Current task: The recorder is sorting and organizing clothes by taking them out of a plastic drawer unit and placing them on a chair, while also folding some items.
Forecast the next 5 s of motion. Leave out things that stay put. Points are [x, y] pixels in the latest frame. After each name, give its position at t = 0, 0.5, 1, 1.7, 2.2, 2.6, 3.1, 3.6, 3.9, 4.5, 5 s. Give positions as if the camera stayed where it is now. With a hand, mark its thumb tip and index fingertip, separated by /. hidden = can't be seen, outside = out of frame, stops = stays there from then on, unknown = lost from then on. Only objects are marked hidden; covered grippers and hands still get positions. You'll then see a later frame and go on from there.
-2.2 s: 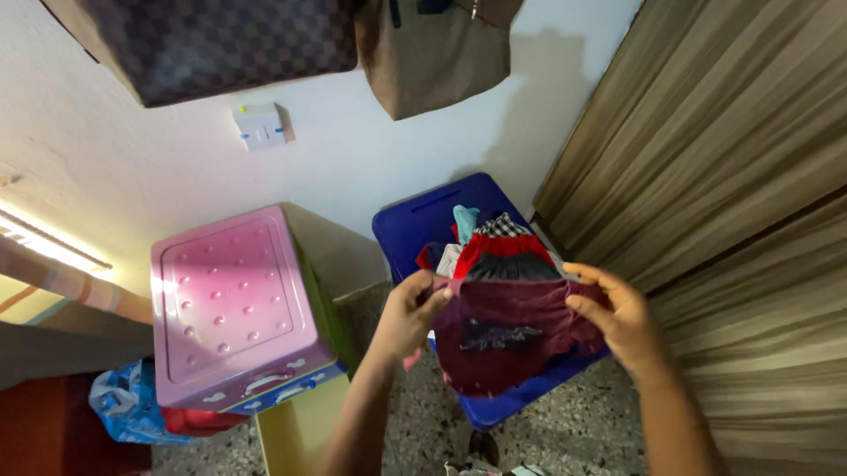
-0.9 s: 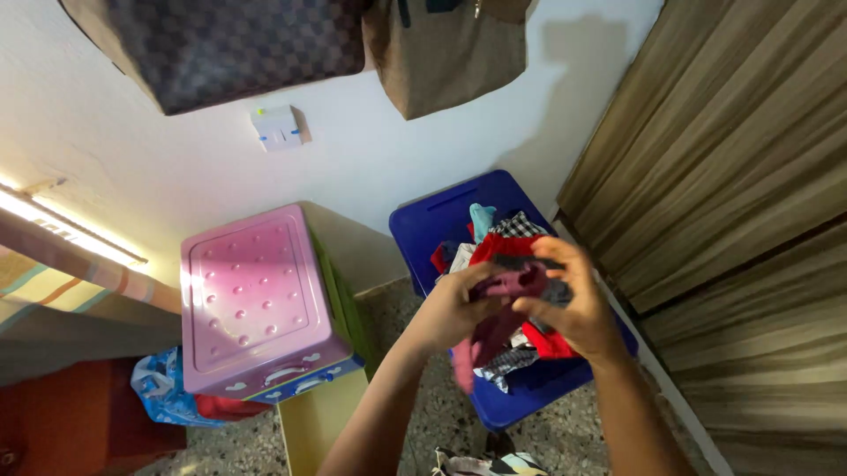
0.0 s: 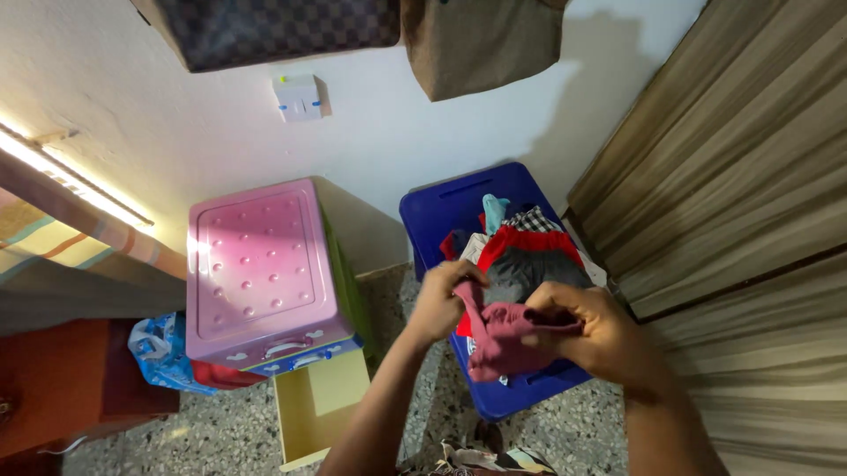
maroon shorts: [510, 335] [540, 332] [512, 353] [503, 328] [502, 319] [485, 335] [503, 345] [489, 335] [483, 333] [451, 371] [420, 387]
left hand: [472, 294]/[480, 284] [493, 346]/[522, 340] [497, 326]/[513, 332] [485, 301]/[471, 291] [454, 321]/[500, 321] [442, 304]/[478, 300] [463, 315]/[507, 316] [449, 324]/[515, 317] [485, 342]/[514, 328] [432, 355]/[442, 347] [362, 361]/[371, 372]
right hand: [527, 342]/[530, 328] [563, 261]/[567, 266] [537, 311]/[501, 297] [499, 336]/[501, 303] [495, 337]/[499, 329] [496, 352]/[483, 337] [508, 331]/[502, 317] [481, 343]/[504, 300] [473, 360]/[492, 297] [460, 362]/[457, 344] [430, 373]/[427, 360]

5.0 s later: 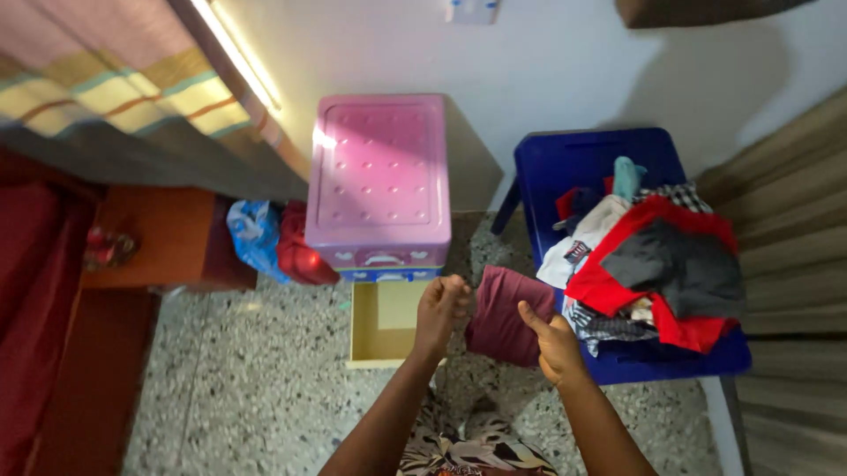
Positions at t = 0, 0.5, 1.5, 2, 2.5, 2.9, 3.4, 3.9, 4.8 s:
maroon shorts: [508, 316] [474, 311] [368, 330] [358, 293] [345, 292] [351, 297] [352, 307] stops
left hand: [455, 280]/[462, 292] [430, 302]/[433, 311] [378, 341]/[372, 336] [377, 311]/[367, 303] [365, 302]/[368, 306] [366, 309]/[362, 311] [370, 322]/[360, 317] [381, 337]/[370, 321] [373, 346]/[363, 329]
right hand: [523, 305]/[516, 293] [491, 292]/[483, 289] [387, 338]/[389, 328] [383, 300]/[384, 288] [358, 299]/[354, 285] [364, 308]/[364, 295] [383, 330]/[391, 306] [404, 353]/[407, 325] [377, 350]/[375, 322]

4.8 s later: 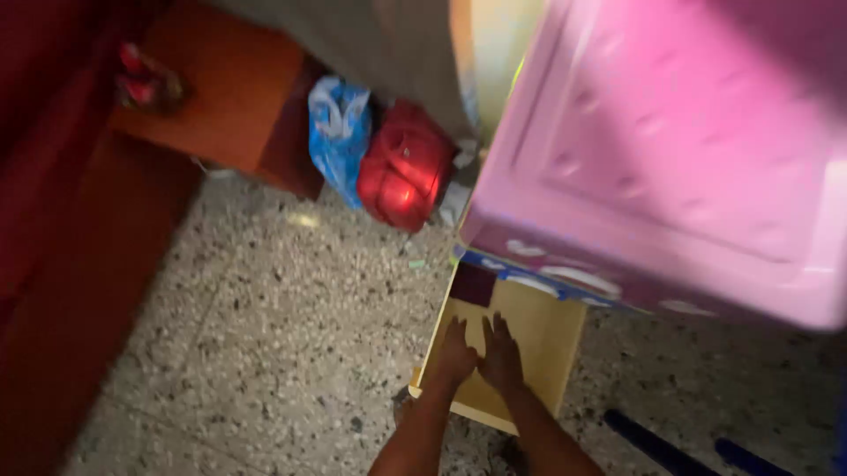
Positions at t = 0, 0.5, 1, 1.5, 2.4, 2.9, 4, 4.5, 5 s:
left hand: [472, 350]/[463, 319] [539, 448]/[536, 413] outside outside outside unknown
right hand: [475, 356]/[486, 317] outside/[601, 426] outside outside unknown

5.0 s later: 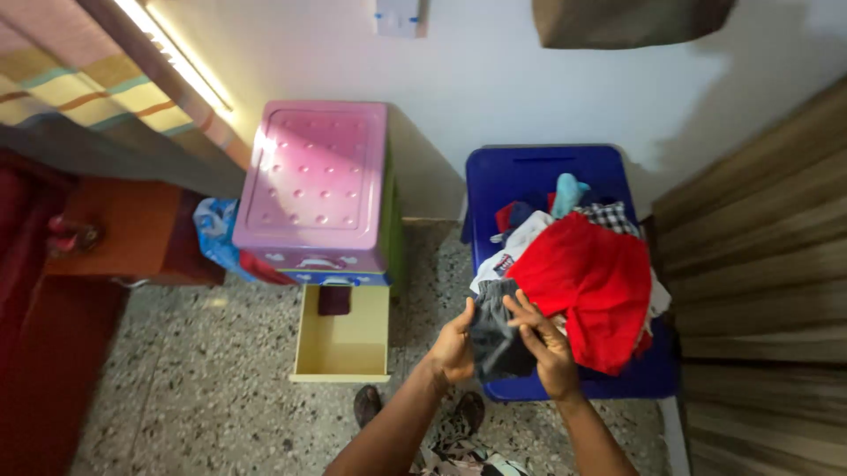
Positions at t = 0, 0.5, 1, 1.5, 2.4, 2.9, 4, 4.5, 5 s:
dark grey shorts: [498, 331] [439, 341] [355, 363] [322, 357] [356, 306] [351, 316] [347, 324] stops
red shorts: [586, 282] [586, 282] [586, 282] [586, 282] [586, 282] [586, 282] [586, 282] [543, 301] [554, 309]
left hand: [467, 298]/[509, 309] [446, 332]/[461, 327] [346, 348]/[356, 350] [317, 366]/[313, 359] [352, 315]/[351, 301] [352, 343]/[356, 327] [324, 340]/[327, 324] [527, 286]/[524, 264] [540, 275]/[530, 258]
right hand: [521, 328]/[509, 325] [436, 352]/[432, 313] [373, 346]/[375, 346] [330, 356]/[346, 347] [356, 310]/[357, 299] [353, 335]/[352, 314] [442, 340]/[474, 323] [576, 301]/[607, 286] [607, 296]/[613, 294]

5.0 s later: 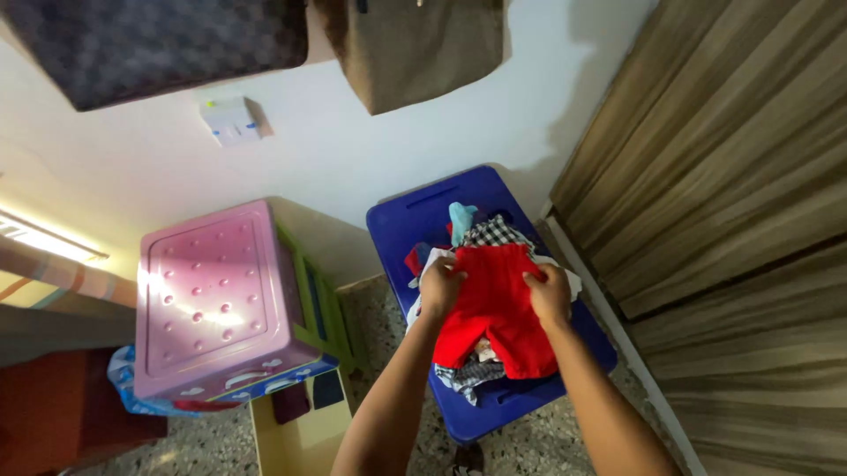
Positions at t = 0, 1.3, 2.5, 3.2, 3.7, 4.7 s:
red shorts: [495, 301] [332, 384] [338, 390] [277, 410] [255, 444] [335, 457]
left hand: [463, 276]/[450, 263] [313, 399]/[319, 359] [299, 368]/[281, 343] [217, 412]/[274, 381] [174, 449]/[236, 409] [318, 467]/[308, 449]
right hand: [524, 274]/[530, 271] [357, 396]/[373, 351] [347, 383]/[357, 368] [256, 463]/[266, 443] [251, 473]/[260, 437] [337, 453]/[342, 440]

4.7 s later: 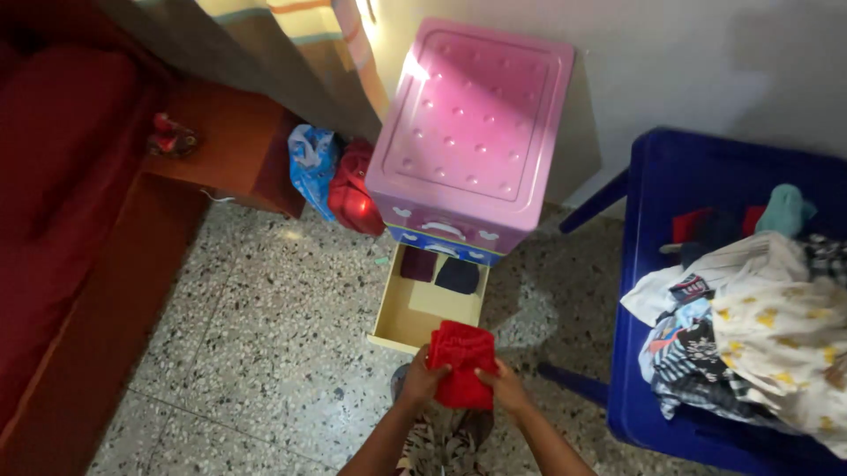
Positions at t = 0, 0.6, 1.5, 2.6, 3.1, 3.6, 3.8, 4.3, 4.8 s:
red shorts: [463, 365] [447, 294] [442, 304] [449, 303] stops
white shorts with yellow print: [787, 350] [787, 350] [787, 350] [787, 350] [780, 382] [795, 399] outside [791, 446] [672, 409]
left hand: [451, 366]/[443, 342] [439, 301]/[436, 280] [436, 298]/[439, 291] [485, 359]/[495, 336] [721, 368]/[731, 337] [748, 341]/[737, 321] [770, 364]/[764, 353] [737, 388]/[717, 372] [663, 406]/[656, 364]
right hand: [476, 367]/[476, 355] [459, 303]/[468, 293] [450, 311]/[452, 292] [543, 368]/[579, 352] [786, 403]/[836, 405] [824, 407]/[839, 409] outside outside [628, 446]/[638, 410]

